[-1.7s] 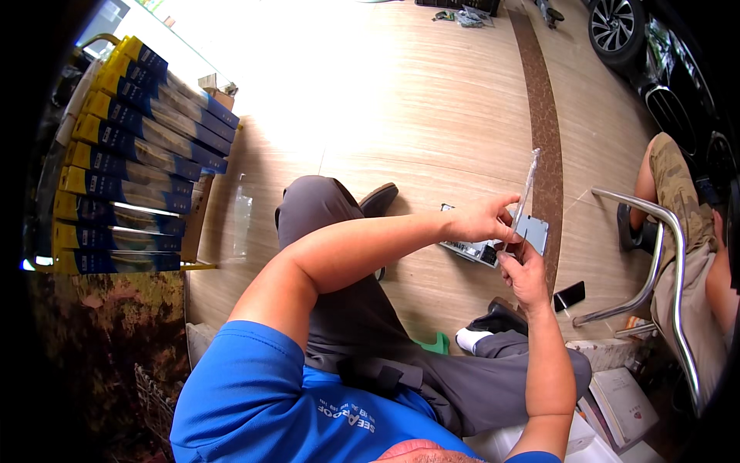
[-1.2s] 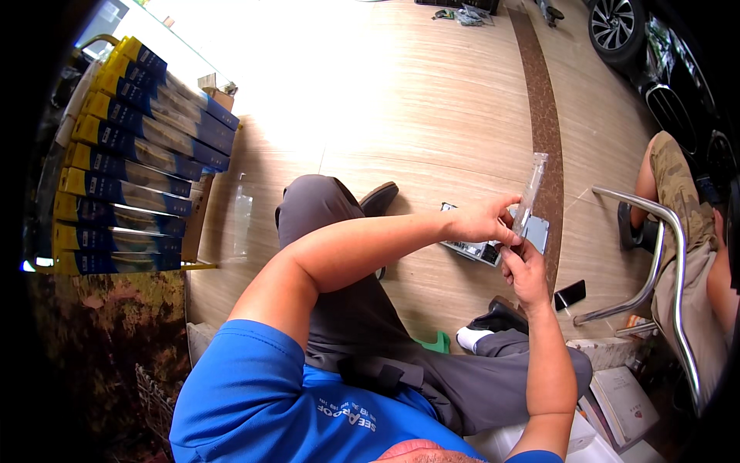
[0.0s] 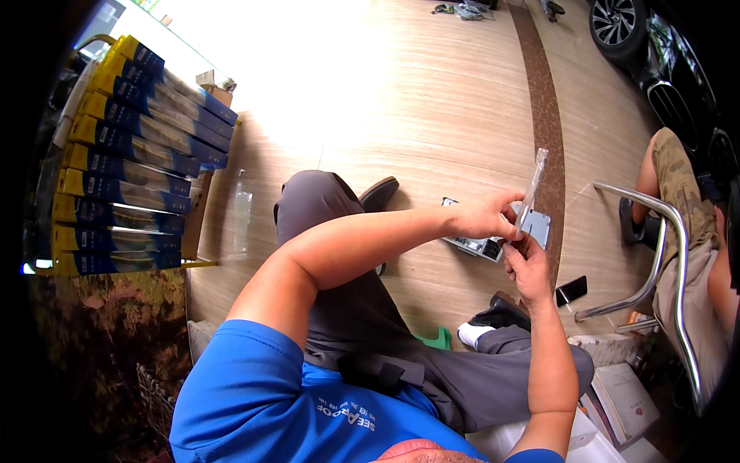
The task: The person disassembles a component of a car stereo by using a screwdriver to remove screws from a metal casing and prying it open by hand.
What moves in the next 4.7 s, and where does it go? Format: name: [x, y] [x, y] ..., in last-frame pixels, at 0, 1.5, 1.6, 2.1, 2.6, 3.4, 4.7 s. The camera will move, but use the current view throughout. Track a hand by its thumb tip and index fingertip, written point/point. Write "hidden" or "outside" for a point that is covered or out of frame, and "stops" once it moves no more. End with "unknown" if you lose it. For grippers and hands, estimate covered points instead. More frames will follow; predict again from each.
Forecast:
perforated metal casing panel: [531, 194] [528, 194] [534, 196] [522, 192] [520, 194] [517, 184] [522, 191]
left hand: [518, 239]/[523, 198] [512, 244]/[520, 198] [512, 248]/[522, 198] [516, 235]/[517, 186] [516, 233]/[514, 184] [520, 222]/[527, 210] [514, 236]/[519, 193]

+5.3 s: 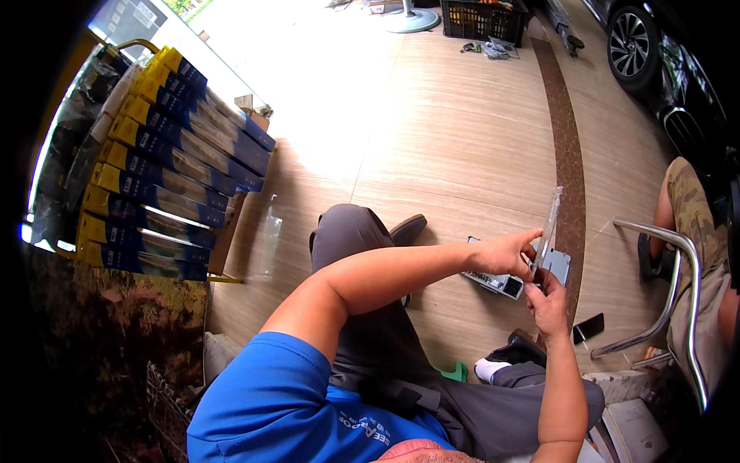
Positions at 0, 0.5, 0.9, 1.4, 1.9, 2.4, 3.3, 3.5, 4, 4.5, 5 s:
left hand: [528, 279]/[539, 230] [527, 278]/[541, 248] [531, 276]/[540, 240] [530, 277]/[540, 233] [529, 279]/[542, 232] [529, 280]/[542, 232] [528, 280]/[541, 239] [527, 281]/[540, 238] [529, 284]/[544, 240] [532, 276]/[550, 239] [540, 278]/[549, 243]

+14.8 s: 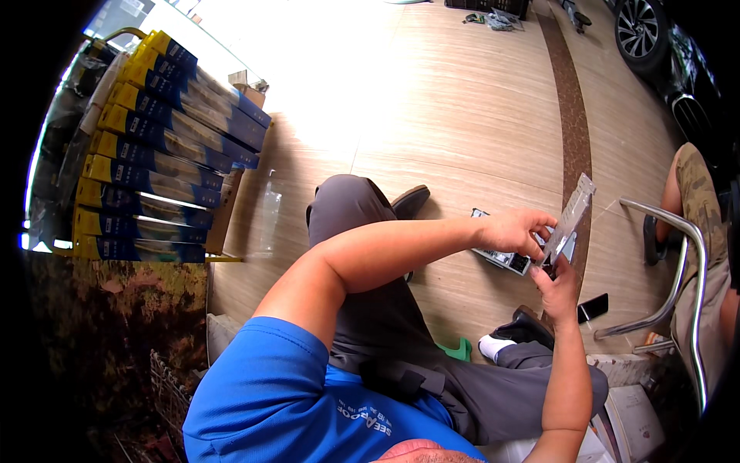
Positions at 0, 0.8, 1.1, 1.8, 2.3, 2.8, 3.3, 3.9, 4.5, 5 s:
perforated metal casing panel: [568, 219] [558, 217] [559, 218] [560, 221] [549, 228] [544, 220] [543, 218] [547, 221] [554, 228] [553, 223]

